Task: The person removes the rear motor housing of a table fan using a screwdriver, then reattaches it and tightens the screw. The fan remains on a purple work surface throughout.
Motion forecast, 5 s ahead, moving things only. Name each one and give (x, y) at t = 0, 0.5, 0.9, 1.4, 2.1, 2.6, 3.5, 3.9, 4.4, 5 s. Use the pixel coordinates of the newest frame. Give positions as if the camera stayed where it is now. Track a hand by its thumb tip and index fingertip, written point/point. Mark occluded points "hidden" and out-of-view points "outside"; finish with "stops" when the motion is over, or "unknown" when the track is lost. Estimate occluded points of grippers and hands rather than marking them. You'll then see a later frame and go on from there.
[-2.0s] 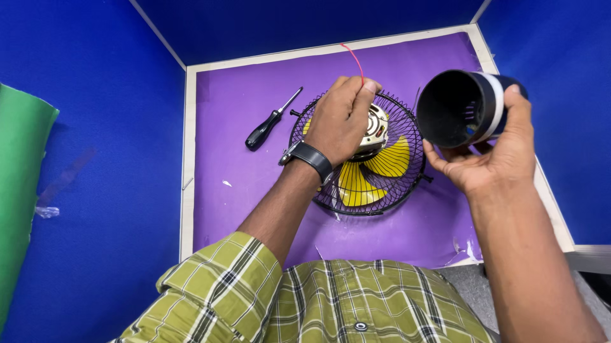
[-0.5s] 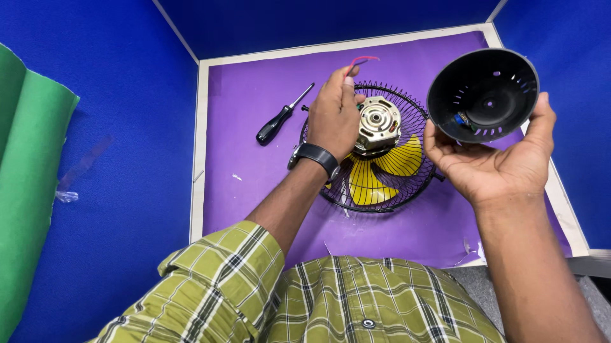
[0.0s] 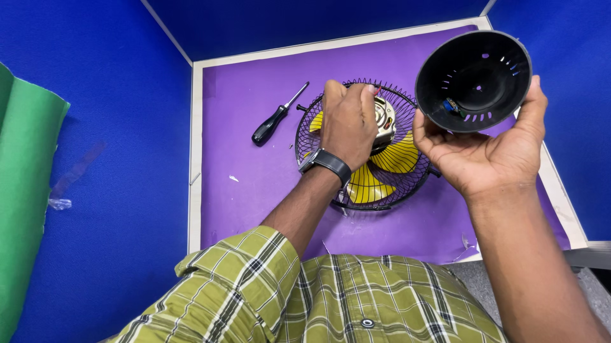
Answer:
black motor housing with white band: (474, 82) (479, 68) (492, 56) (468, 49) (434, 58) (431, 61) (427, 61) (490, 65) (441, 83) (419, 68)
thin red motor wire: (376, 91) hidden hidden hidden hidden hidden hidden (367, 85) (390, 97) hidden
left hand: (372, 90)/(371, 93) (363, 113)/(370, 89) (374, 120)/(368, 87) (375, 124)/(368, 90) (374, 122)/(366, 91) (384, 141)/(373, 107) (374, 131)/(370, 118) (378, 106)/(366, 88) (376, 122)/(382, 109) (379, 127)/(382, 113)
right hand: (542, 82)/(469, 78) (540, 72)/(468, 61) (562, 64)/(474, 48) (561, 48)/(470, 37) (403, 118)/(501, 29) (400, 124)/(500, 40) (403, 127)/(513, 34) (503, 65)/(508, 62) (483, 70)/(454, 89) (425, 63)/(444, 55)

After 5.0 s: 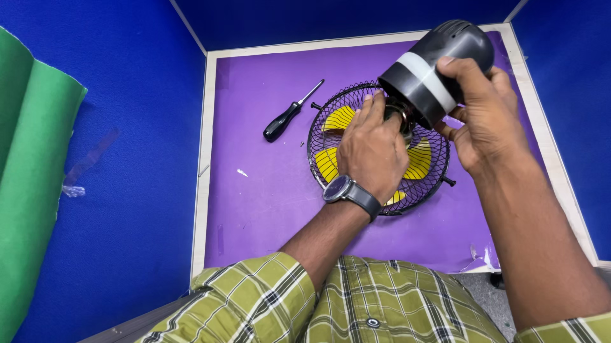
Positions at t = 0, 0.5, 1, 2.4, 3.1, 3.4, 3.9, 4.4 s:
black motor housing with white band: (437, 72) (408, 87) (396, 117) (394, 112) (397, 115) (386, 113) stops
left hand: (392, 131)/(396, 116) (398, 164)/(397, 144) (372, 163)/(347, 103) (386, 140)/(364, 99) (441, 160)/(367, 123) (409, 139)/(353, 111) (376, 109)/(347, 92) (378, 108)/(346, 94)
right hand: (445, 68)/(465, 60) (396, 100)/(450, 58) (380, 154)/(433, 92) (418, 164)/(432, 107) (415, 81)/(394, 69) (398, 103)/(406, 73) (398, 102)/(421, 84) (392, 105)/(417, 80)

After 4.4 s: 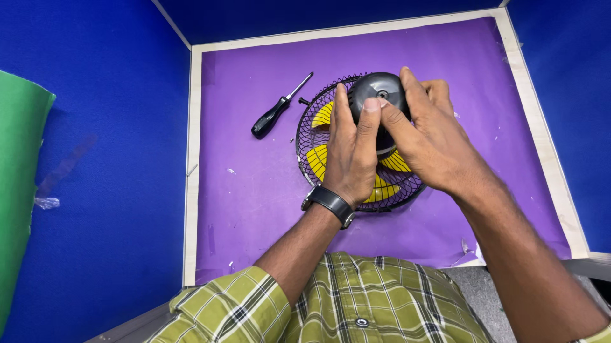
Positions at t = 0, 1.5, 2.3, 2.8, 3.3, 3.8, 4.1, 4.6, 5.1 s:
left hand: (368, 105)/(337, 89) (402, 127)/(353, 80) (405, 124)/(354, 81) (386, 119)/(353, 83) (293, 141)/(287, 126) (291, 136)/(290, 134) (271, 136)/(270, 133) (198, 152)/(192, 151) (201, 170)/(198, 171)
right hand: (383, 101)/(409, 74) (368, 132)/(415, 81) (369, 133)/(419, 84) (374, 133)/(418, 84) (372, 137)/(415, 81) (368, 136)/(413, 78) (369, 135)/(416, 77) (372, 136)/(419, 81) (373, 136)/(420, 80)

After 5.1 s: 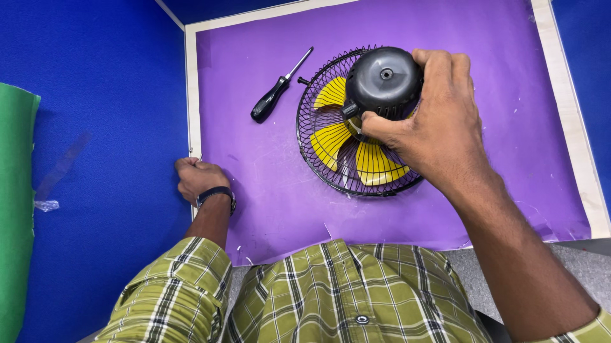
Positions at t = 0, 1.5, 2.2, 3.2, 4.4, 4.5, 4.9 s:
black motor housing with white band: (384, 86) (370, 97) (361, 90) (365, 81) (357, 81) (357, 81) (354, 70)
long silver screw: hidden (349, 87) (350, 72) (358, 55) (357, 29) (360, 27) (399, 22)
left hand: (200, 164)/(197, 165) (354, 86)/(355, 83) (347, 84)/(344, 76) (354, 78)/(345, 78) (357, 55)/(359, 49) (363, 57)/(362, 49) (376, 82)/(343, 39)
right hand: (372, 123)/(421, 60) (360, 126)/(402, 65) (344, 119)/(394, 60) (355, 110)/(394, 61) (374, 47)/(371, 35) (376, 43)/(368, 37) (403, 40)/(395, 36)

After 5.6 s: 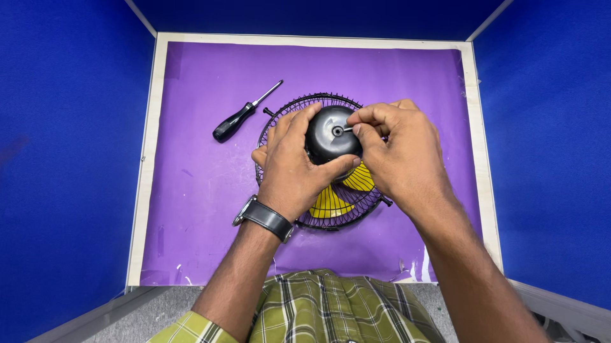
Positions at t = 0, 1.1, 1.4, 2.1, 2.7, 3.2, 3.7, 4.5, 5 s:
black-handled screwdriver: (244, 113) (244, 113) (244, 113) (248, 113) (258, 93) (375, 95) (493, 63) (443, 61) (443, 60)
left hand: (356, 166)/(318, 108) (357, 156)/(330, 109) (357, 157)/(330, 106) (247, 138)/(230, 127) (258, 107)/(240, 104) (360, 122)/(347, 89) (350, 131)/(330, 83) (359, 141)/(337, 95) (358, 140)/(338, 94)
right hand: (361, 126)/(353, 122) (368, 146)/(363, 120) (364, 151)/(354, 131) (354, 163)/(353, 130) (350, 160)/(360, 117) (347, 136)/(361, 115) (466, 53)/(471, 56) (415, 59)/(427, 52) (418, 56)/(432, 47)

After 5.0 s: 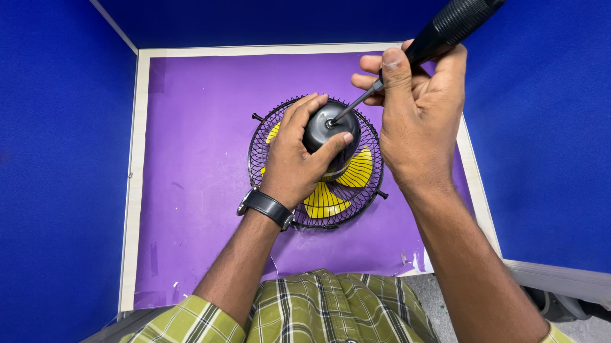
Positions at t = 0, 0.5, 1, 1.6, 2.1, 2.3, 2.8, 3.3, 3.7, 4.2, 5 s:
black-handled screwdriver: (418, 53) (413, 51) (386, 55) (384, 54) (360, 57) (355, 56) (357, 51) (355, 50) (359, 48) (369, 45) (364, 45)
left hand: (348, 138)/(325, 97) (348, 138)/(324, 97) (351, 140)/(324, 98) (342, 125)/(338, 121) (336, 124)/(340, 121) (333, 124)/(339, 122) (361, 129)/(332, 97) (355, 107)/(333, 103) (354, 106)/(335, 104) (348, 108)/(341, 107) (379, 99)/(337, 61)
right hand: (395, 52)/(407, 44) (388, 53)/(402, 47) (349, 65)/(380, 60) (371, 30)/outside (394, 8)/(376, 19) (371, 21)/(378, 26) (351, 38)/outside (334, 43)/outside (365, 21)/outside (358, 25)/outside (349, 34)/(379, 12)

